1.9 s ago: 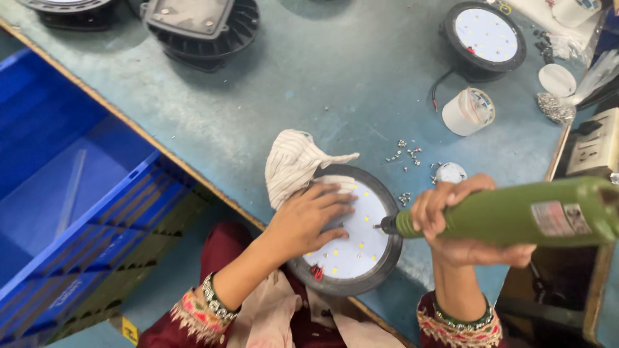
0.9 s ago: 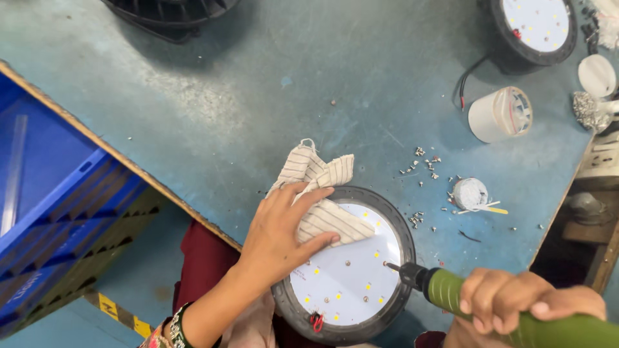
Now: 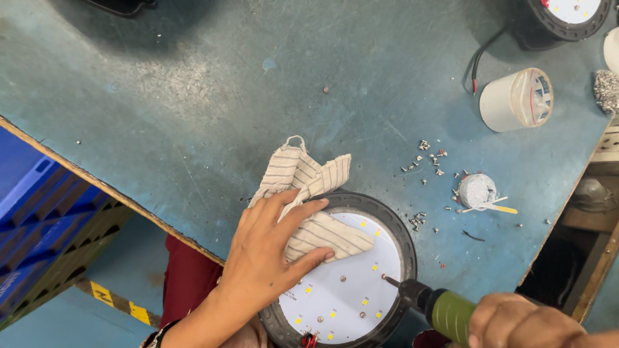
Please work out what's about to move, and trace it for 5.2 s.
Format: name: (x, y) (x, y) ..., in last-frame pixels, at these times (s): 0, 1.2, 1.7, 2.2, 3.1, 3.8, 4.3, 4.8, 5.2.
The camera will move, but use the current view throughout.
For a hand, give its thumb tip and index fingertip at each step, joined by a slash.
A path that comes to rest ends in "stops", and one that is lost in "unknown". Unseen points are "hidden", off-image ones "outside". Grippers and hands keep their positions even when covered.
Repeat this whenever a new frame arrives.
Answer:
green electric screwdriver: (464, 317) hidden (461, 321) (454, 313) outside stops
white striped cloth: (309, 201) (310, 196) (311, 196) (305, 192) (249, 159) (225, 147) (244, 140) (266, 134) (256, 137)
round black LED lamp: (339, 274) (341, 267) (341, 265) (339, 267) (356, 324) (363, 113) outside outside outside
left hand: (328, 256)/(321, 202) (332, 254)/(324, 202) (332, 251)/(323, 199) (329, 248)/(322, 199) (202, 164)/(206, 146) (204, 170)/(200, 149) (236, 174)/(233, 151) (258, 161)/(259, 149) (278, 142)/(279, 130)

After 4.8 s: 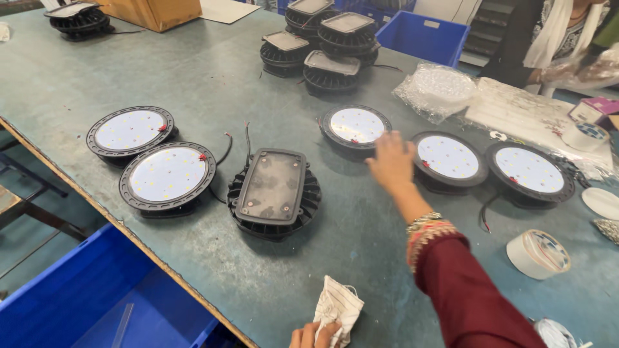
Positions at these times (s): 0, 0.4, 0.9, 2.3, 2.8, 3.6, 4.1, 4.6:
white striped cloth: (338, 307) (328, 312) (339, 305) (316, 316) (311, 317) (292, 306) (304, 306) (361, 286)
round black LED lamp: (356, 127) (347, 136) (371, 128) (373, 133) stops
round black LED lamp: (274, 190) (274, 190) (274, 190) (381, 265) (386, 329) (386, 329) (398, 345) outside
left hand: (333, 334)/(334, 322) (346, 313)/(346, 303) (342, 317)/(341, 310) (303, 331)/(296, 317) (294, 331)/(286, 315) (265, 308)/(270, 296) (275, 306)/(282, 291) (357, 296)/(341, 279)
right hand: (370, 163)/(381, 141) (319, 158)/(313, 142) (357, 155)/(365, 142) (428, 279)/(410, 265) outside outside outside outside

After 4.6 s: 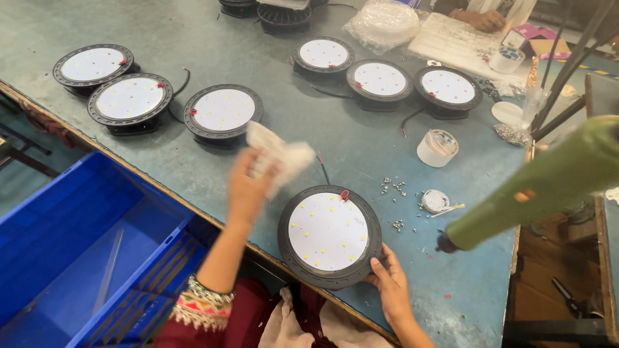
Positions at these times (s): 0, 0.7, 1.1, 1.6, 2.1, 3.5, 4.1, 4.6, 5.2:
white striped cloth: (280, 158) (304, 196) (310, 203) (294, 212) (294, 210) (309, 212) (312, 215) (318, 225) (263, 222)
left hand: (276, 164)/(266, 154) (294, 196)/(294, 192) (322, 247)/(329, 225) (273, 199)/(287, 197) (300, 249)/(304, 224) (324, 231)/(344, 232) (334, 244)/(349, 228) (334, 262)/(351, 247) (244, 197)/(258, 193)

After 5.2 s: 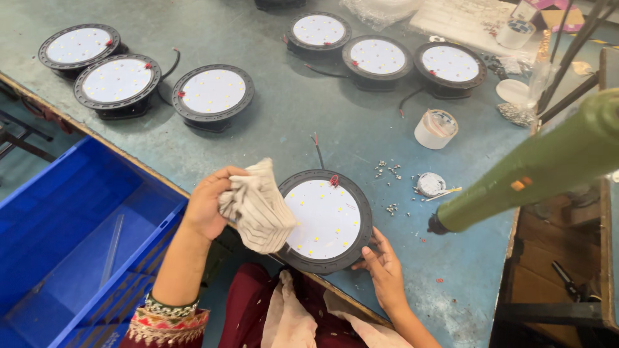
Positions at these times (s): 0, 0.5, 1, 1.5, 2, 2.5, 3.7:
white striped cloth: (257, 208) (283, 208) (321, 218) (322, 227) (329, 222) (337, 236) (255, 175)
left hand: (238, 182)/(252, 178) (280, 236)/(293, 216) (319, 250)/(333, 235) (315, 261)/(328, 246) (315, 252)/(332, 245) (317, 255)/(329, 254) (280, 218)/(276, 199)
right hand: (365, 249)/(368, 227) (364, 249)/(367, 227) (365, 250)/(368, 228) (366, 252)/(369, 229) (366, 252)/(369, 229) (365, 252)/(368, 229) (378, 247)/(377, 242)

